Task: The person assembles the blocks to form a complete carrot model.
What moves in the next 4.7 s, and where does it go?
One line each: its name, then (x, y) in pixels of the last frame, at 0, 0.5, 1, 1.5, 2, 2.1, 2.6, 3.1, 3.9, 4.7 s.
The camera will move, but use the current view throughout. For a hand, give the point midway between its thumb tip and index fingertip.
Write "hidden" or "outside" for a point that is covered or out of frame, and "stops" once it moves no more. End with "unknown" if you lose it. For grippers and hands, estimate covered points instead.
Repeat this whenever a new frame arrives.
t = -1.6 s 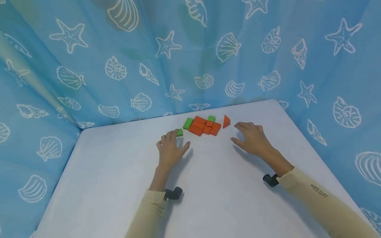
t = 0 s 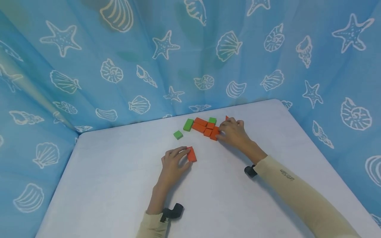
orange rectangular block: (192, 155) (191, 161) (191, 166) stops
orange rectangular block: (215, 134) (217, 145) (214, 161) (205, 164) (200, 164) stops
orange rectangular block: (199, 128) (199, 128) (199, 128) (199, 128) (199, 128) (199, 128) (199, 128) (198, 128) (197, 138) (209, 156)
left hand: (194, 154) (193, 160) (192, 165) stops
right hand: (220, 134) (221, 145) (219, 161) (209, 164) (204, 163) (204, 163) (202, 162) (203, 130) (203, 140) (214, 158)

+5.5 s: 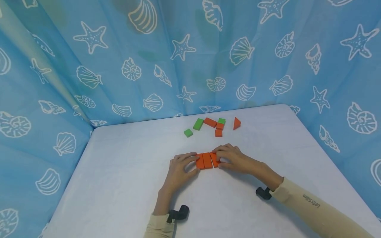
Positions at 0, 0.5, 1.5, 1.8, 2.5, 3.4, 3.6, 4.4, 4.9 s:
small orange square block: (218, 133) (218, 133) (221, 139) (225, 148) (228, 172) (209, 175) (207, 174) (206, 172) (206, 172)
right hand: (220, 163) (219, 165) (223, 139) (226, 148) (230, 171) (212, 175) (210, 175) (208, 172) (212, 157)

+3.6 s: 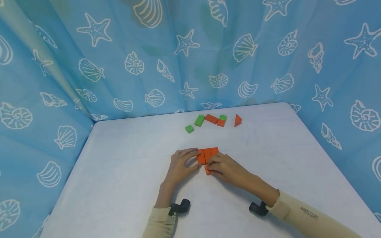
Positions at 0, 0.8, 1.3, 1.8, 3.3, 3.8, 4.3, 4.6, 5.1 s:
small orange square block: (221, 123) (221, 123) (221, 123) (221, 123) (228, 164) (220, 169) (214, 168) stops
right hand: (211, 170) (209, 168) (214, 153) (223, 124) (231, 165) (222, 170) (217, 169) stops

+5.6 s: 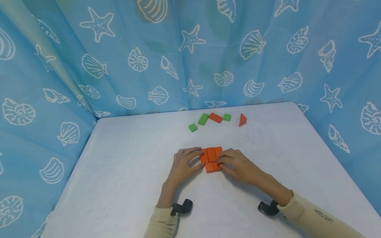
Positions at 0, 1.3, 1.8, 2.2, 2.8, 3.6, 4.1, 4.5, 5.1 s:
orange rectangular block: (215, 118) (216, 119) (225, 130) (231, 141) (238, 158) (227, 179) (219, 179) (216, 178) (214, 175)
right hand: (220, 164) (220, 122) (232, 134) (237, 145) (246, 162) (236, 182) (229, 181) (224, 180) (223, 177)

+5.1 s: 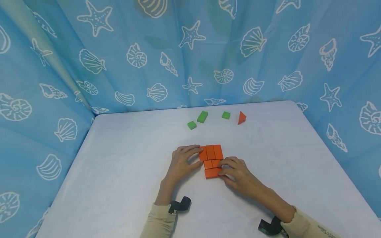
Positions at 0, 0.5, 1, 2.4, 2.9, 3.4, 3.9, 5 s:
orange triangular block: (242, 118) (242, 118) (242, 118) (242, 118) (245, 129) (246, 137) (242, 160) (218, 185)
right hand: (221, 175) (221, 170) (228, 134) (243, 117) (246, 121) (247, 137) (244, 159) (220, 184)

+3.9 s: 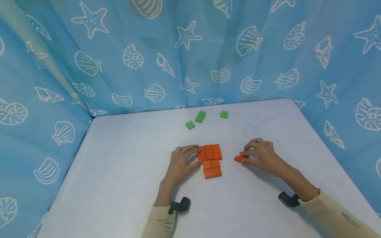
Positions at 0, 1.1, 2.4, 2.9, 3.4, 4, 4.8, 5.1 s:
orange triangular block: (240, 159) (217, 184) (214, 180) stops
green rectangular block: (201, 116) (201, 116) (201, 116) (200, 117) (203, 125) (206, 139) (207, 142) (207, 142)
right hand: (242, 158) (218, 183) (214, 127) (205, 115) (207, 125) (209, 139) (207, 131) (196, 124)

